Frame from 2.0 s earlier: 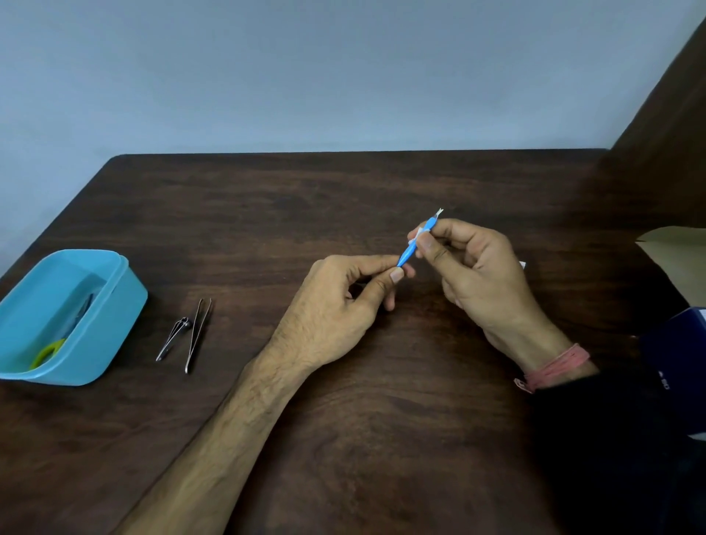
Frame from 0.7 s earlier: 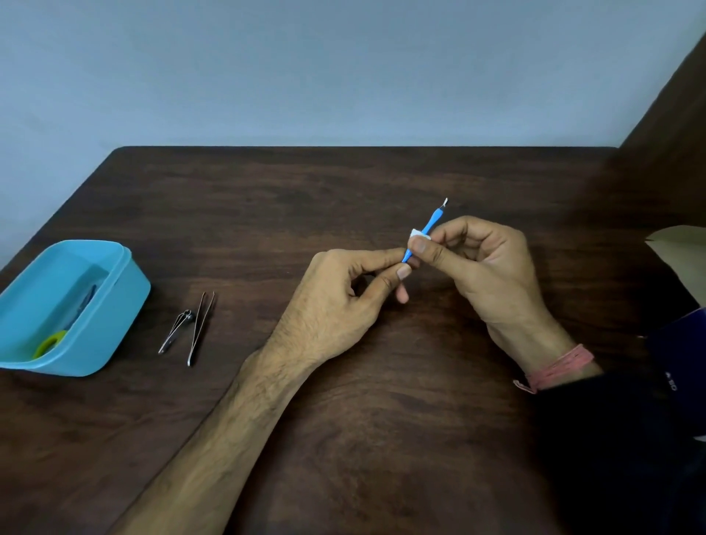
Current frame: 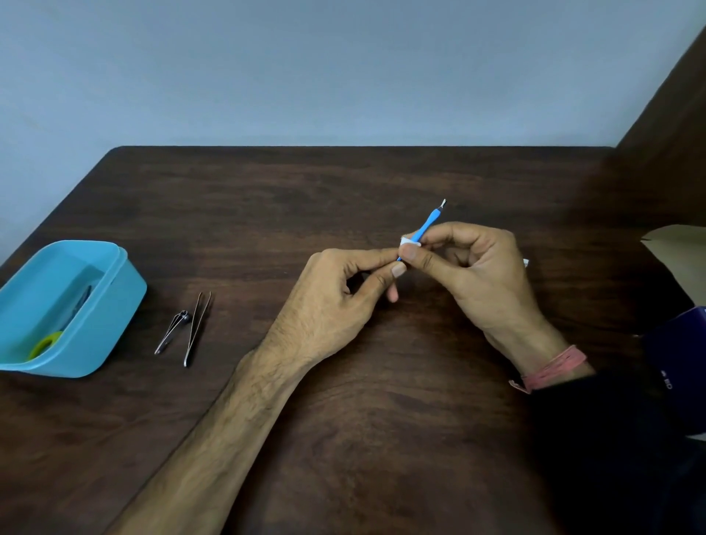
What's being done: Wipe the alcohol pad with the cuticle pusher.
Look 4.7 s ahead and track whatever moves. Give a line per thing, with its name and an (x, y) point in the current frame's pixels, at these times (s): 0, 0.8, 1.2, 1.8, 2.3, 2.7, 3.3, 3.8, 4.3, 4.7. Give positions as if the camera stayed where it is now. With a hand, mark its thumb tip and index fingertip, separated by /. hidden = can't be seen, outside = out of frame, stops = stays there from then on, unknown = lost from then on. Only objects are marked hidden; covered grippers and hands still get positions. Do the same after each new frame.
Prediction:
blue cuticle pusher: (420, 233) (421, 233) (426, 229) (424, 228) (418, 227) (413, 229) (414, 224) (366, 232) (364, 225) (364, 219)
white alcohol pad: (409, 243) (411, 244) (413, 237) (411, 236) (412, 239) (395, 259) (404, 247) (386, 263) (389, 255) (392, 248)
left hand: (396, 263)/(412, 250) (390, 269)/(402, 256) (387, 264)/(404, 251) (386, 262)/(403, 254) (380, 263)/(401, 249) (384, 269)/(402, 242) (384, 272)/(403, 232) (371, 238)/(372, 255) (364, 231)/(377, 243) (365, 231)/(372, 239)
right hand: (408, 245)/(412, 241) (412, 247)/(422, 257) (414, 243)/(423, 254) (414, 241)/(425, 248) (409, 247)/(417, 244) (398, 260)/(407, 262) (404, 254)/(413, 255) (395, 266)/(399, 265) (393, 262)/(396, 263) (397, 253)/(399, 265)

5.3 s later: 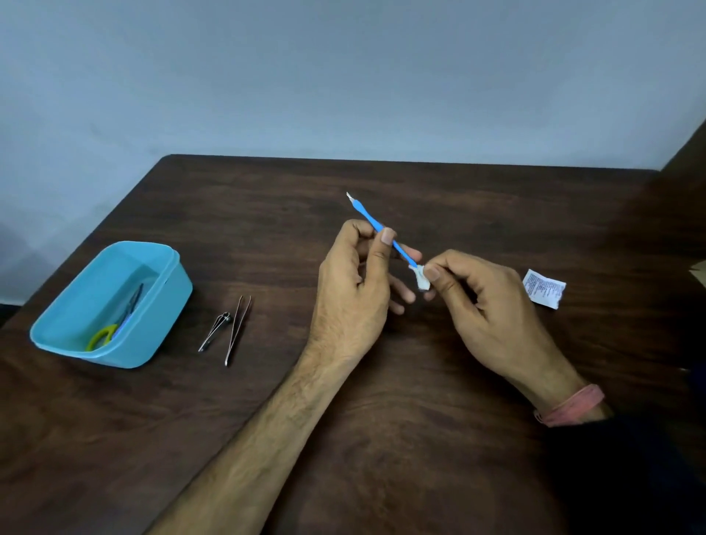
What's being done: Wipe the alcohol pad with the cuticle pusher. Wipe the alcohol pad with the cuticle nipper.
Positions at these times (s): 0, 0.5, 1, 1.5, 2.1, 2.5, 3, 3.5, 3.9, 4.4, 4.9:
blue cuticle pusher: (383, 233) (398, 229) (349, 270) (100, 290) (148, 293) (133, 306) (114, 322) stops
white alcohol pad: (421, 277) (425, 277) (371, 280) (260, 296) (225, 341) (247, 330) (343, 332) (350, 339) (358, 339) (365, 347) (362, 336)
left hand: (385, 232)/(388, 246) (397, 238)/(401, 236) (346, 289)/(339, 285) (97, 301)/(85, 297) (133, 303)/(86, 301) (171, 316)/(167, 302) (334, 346)/(339, 339) (352, 349)/(347, 331) (354, 354)/(352, 323) (345, 344)/(348, 343) (344, 343)/(345, 347)
right hand: (432, 268)/(428, 289) (433, 270)/(430, 286) (384, 276)/(373, 276) (267, 297)/(262, 293) (232, 345)/(234, 340) (258, 336)/(251, 322) (356, 344)/(352, 329) (364, 350)/(364, 344) (372, 344)/(372, 338) (376, 340)/(376, 335) (362, 346)/(366, 333)

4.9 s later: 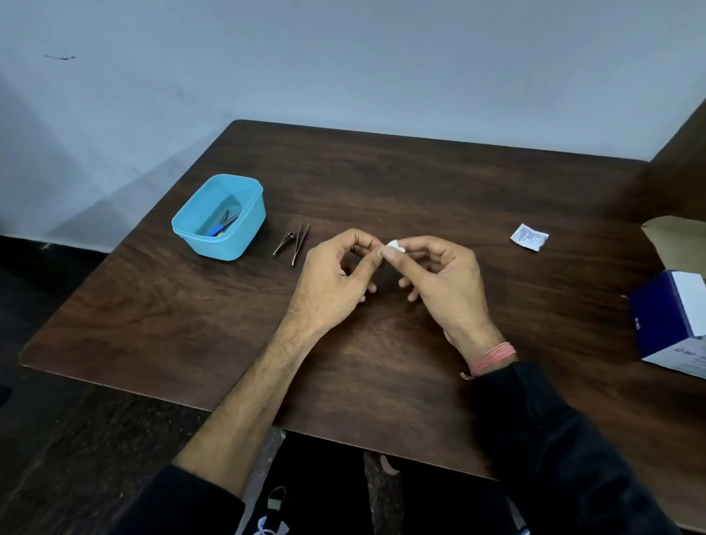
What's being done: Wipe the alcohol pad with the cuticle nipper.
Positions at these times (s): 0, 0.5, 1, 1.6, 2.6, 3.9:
white alcohol pad: (394, 246) (400, 249) (403, 249) (415, 243) (461, 194) (458, 194)
metal tweezers: (300, 244) (300, 244) (303, 239) (368, 239) (451, 210) (448, 205)
left hand: (381, 250)/(381, 254) (389, 252)/(387, 255) (306, 240)/(295, 238) (355, 241)/(357, 237) (444, 217)/(448, 211) (441, 215)/(445, 204)
right hand: (393, 251)/(396, 245) (401, 256)/(401, 252) (412, 246)/(409, 249) (418, 240)/(421, 245) (467, 198)/(468, 195) (464, 203)/(462, 194)

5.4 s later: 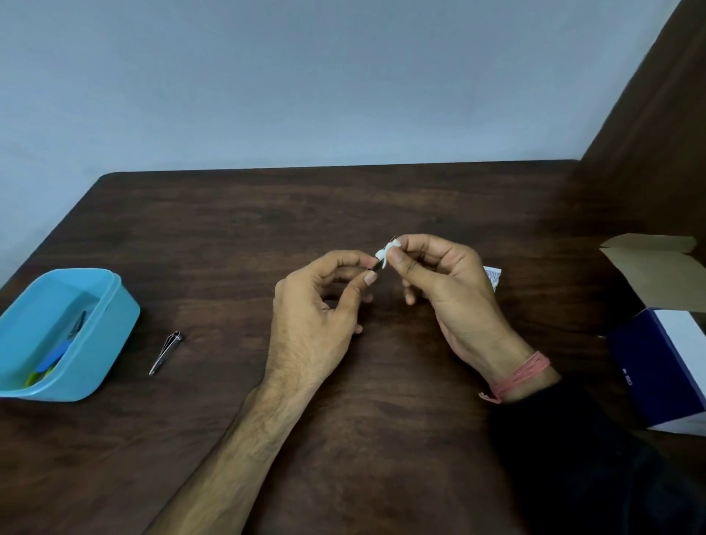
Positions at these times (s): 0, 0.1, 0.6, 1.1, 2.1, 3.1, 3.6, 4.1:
metal tweezers: (378, 263) (378, 261) (375, 263) (379, 261) (380, 257) (386, 254) (392, 250) (386, 244)

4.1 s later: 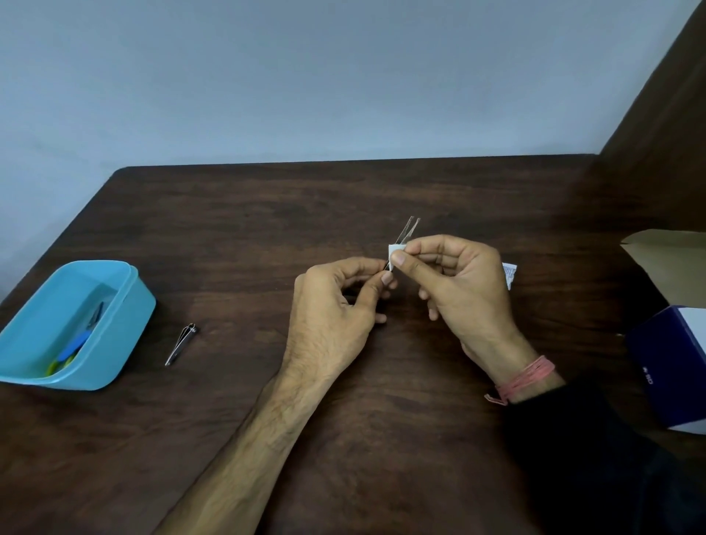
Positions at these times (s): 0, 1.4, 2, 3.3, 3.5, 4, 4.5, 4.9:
white alcohol pad: (395, 253) (414, 244) (410, 240) (404, 248) (406, 247) (401, 252) (395, 254) (391, 258)
metal tweezers: (400, 239) (400, 258) (400, 236) (404, 244) (405, 248) (405, 237) stops
left hand: (381, 277)/(389, 271) (377, 276)/(389, 269) (377, 268)/(384, 258) (387, 278)/(395, 281) (387, 280)/(395, 282) (387, 275)/(394, 273) (386, 276)/(392, 276) (382, 275)/(393, 257)
right hand: (401, 258)/(408, 258) (416, 245)/(425, 249) (420, 249)/(424, 246) (412, 254)/(411, 251) (414, 252)/(412, 251) (408, 256)/(413, 254) (402, 262)/(409, 257) (397, 265)/(403, 264)

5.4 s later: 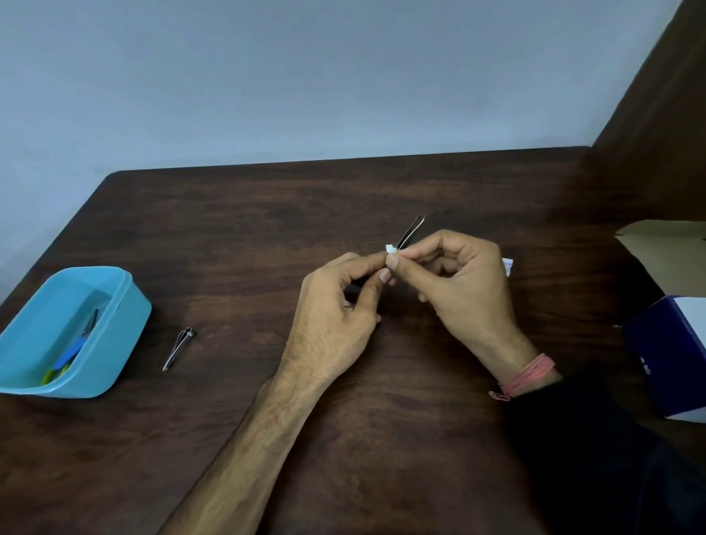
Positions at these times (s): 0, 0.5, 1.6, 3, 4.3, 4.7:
white alcohol pad: (392, 249) (396, 242) (407, 237) (425, 224) (401, 279) (401, 279)
metal tweezers: (405, 237) (402, 238) (392, 258) (408, 243) (397, 234) (393, 235)
left hand: (381, 275)/(394, 256) (374, 269)/(393, 251) (369, 272)/(389, 260) (390, 270)/(396, 263) (381, 262)/(379, 255) (376, 260)/(376, 254)
right hand: (397, 257)/(406, 260) (399, 255)/(406, 253) (410, 245)/(419, 248) (426, 235)/(435, 233) (425, 238)/(421, 229) (396, 280)/(402, 260)

